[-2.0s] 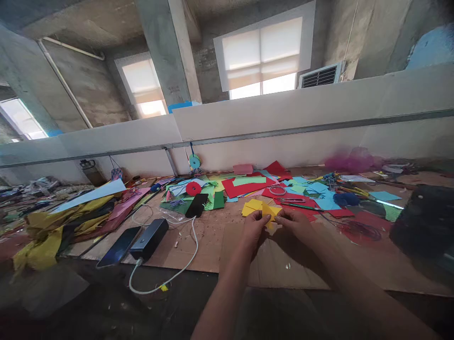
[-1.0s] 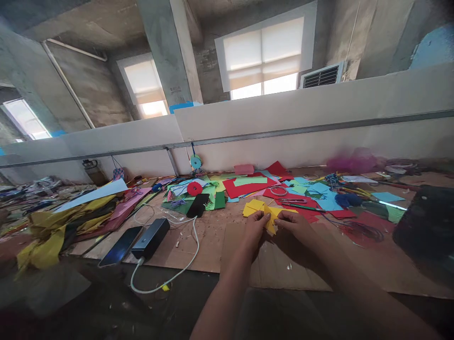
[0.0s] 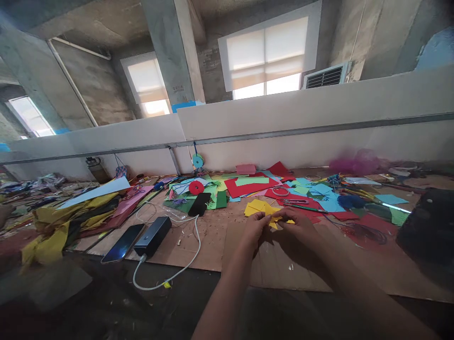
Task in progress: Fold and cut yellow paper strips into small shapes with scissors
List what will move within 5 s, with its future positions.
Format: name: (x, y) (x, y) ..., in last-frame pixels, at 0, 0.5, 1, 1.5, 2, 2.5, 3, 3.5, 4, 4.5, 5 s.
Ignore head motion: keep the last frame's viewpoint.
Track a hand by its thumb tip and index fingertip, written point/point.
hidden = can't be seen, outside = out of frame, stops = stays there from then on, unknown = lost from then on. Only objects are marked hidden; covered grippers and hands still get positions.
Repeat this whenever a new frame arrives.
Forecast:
small folded yellow paper: (275, 222) (275, 221) (276, 214) (277, 212) (283, 212) (281, 216) stops
left hand: (274, 216)/(270, 219) (277, 218)/(274, 219) (280, 219)/(279, 217) (281, 223)/(282, 215) (278, 216)/(277, 214) (278, 215)/(274, 218) (279, 217)/(276, 222) (277, 215)/(273, 221) (275, 213)/(272, 220) (275, 213)/(271, 220) (278, 215)/(274, 220)
right hand: (280, 222)/(274, 217) (277, 222)/(275, 220) (279, 218)/(282, 221) (279, 218)/(283, 214) (281, 215)/(279, 213) (281, 216)/(279, 215) (281, 215)/(280, 215) (280, 218)/(277, 215) (277, 221)/(282, 225) stops

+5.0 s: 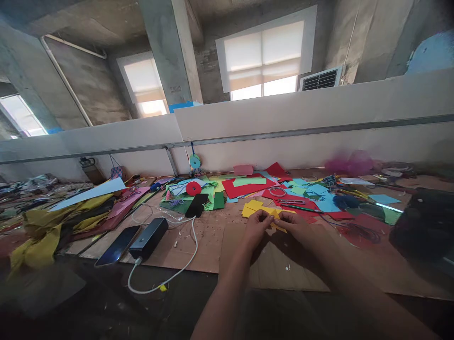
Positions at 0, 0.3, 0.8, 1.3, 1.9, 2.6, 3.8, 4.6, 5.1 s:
left hand: (275, 215)/(271, 220) (274, 215)/(271, 220) (264, 209)/(261, 214) (270, 214)/(267, 217) (272, 216)/(268, 218) (272, 215)/(267, 218) (272, 220)/(274, 226) (273, 219)/(274, 225) (271, 214)/(272, 220)
right hand: (273, 220)/(280, 225) (272, 220)/(281, 227) (277, 218)/(276, 218) (277, 227)/(270, 225) (275, 227)/(270, 227) (274, 223)/(273, 225) (275, 221)/(279, 225) (274, 220)/(277, 225) (273, 220)/(276, 223)

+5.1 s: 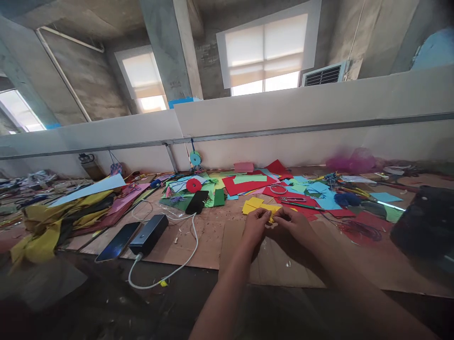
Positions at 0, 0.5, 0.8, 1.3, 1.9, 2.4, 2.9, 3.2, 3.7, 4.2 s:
left hand: (272, 212)/(273, 217) (275, 212)/(273, 218) (276, 214)/(274, 218) (274, 210)/(271, 213) (277, 215)/(274, 223) (275, 212)/(276, 217) (275, 209)/(277, 215) (275, 212)/(276, 219) (277, 213)/(276, 222) (279, 216)/(279, 225)
right hand: (274, 217)/(277, 220) (275, 215)/(281, 218) (275, 216)/(281, 218) (277, 213)/(280, 216) (278, 211)/(284, 217) (276, 214)/(279, 214) (280, 210)/(279, 211) (280, 210)/(280, 214) (280, 210)/(280, 214) (280, 211)/(284, 215)

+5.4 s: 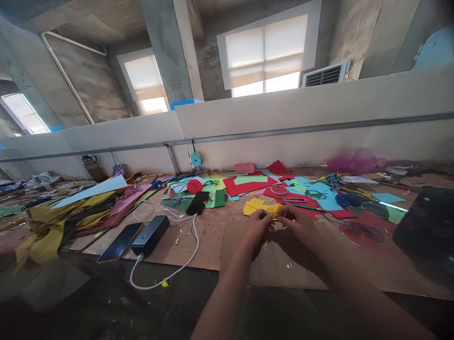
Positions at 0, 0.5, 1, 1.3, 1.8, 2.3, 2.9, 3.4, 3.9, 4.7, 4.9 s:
left hand: (275, 213)/(272, 219) (274, 214)/(272, 219) (277, 215)/(275, 220) (278, 215)/(277, 219) (280, 217)/(277, 220) (277, 214)/(273, 214) (276, 215)/(273, 214) (276, 214)/(275, 216) (272, 211)/(272, 217) (280, 221)/(276, 218) (280, 222)/(276, 218)

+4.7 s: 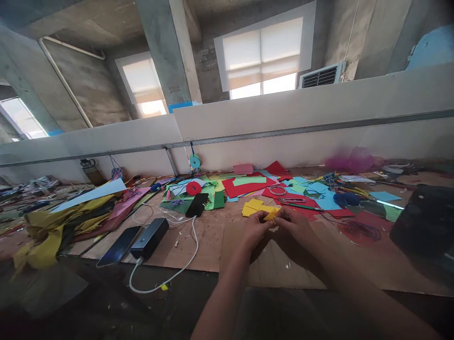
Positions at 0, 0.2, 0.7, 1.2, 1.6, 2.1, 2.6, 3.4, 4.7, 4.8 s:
left hand: (279, 222)/(275, 219) (278, 223)/(275, 219) (275, 224)/(275, 221) (276, 217)/(275, 222) (271, 211)/(270, 215) (275, 214)/(274, 217) (272, 211)/(270, 217) (273, 212)/(274, 217) (275, 220)/(274, 223) (275, 218)/(274, 223)

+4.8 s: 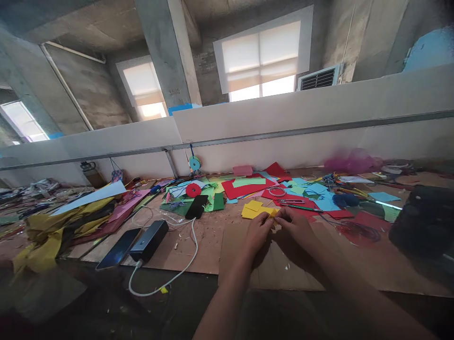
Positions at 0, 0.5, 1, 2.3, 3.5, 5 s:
left hand: (274, 219)/(273, 225) (273, 212)/(273, 221) (272, 215)/(268, 219) (272, 218)/(268, 216) (274, 214)/(273, 220) (274, 217)/(271, 216)

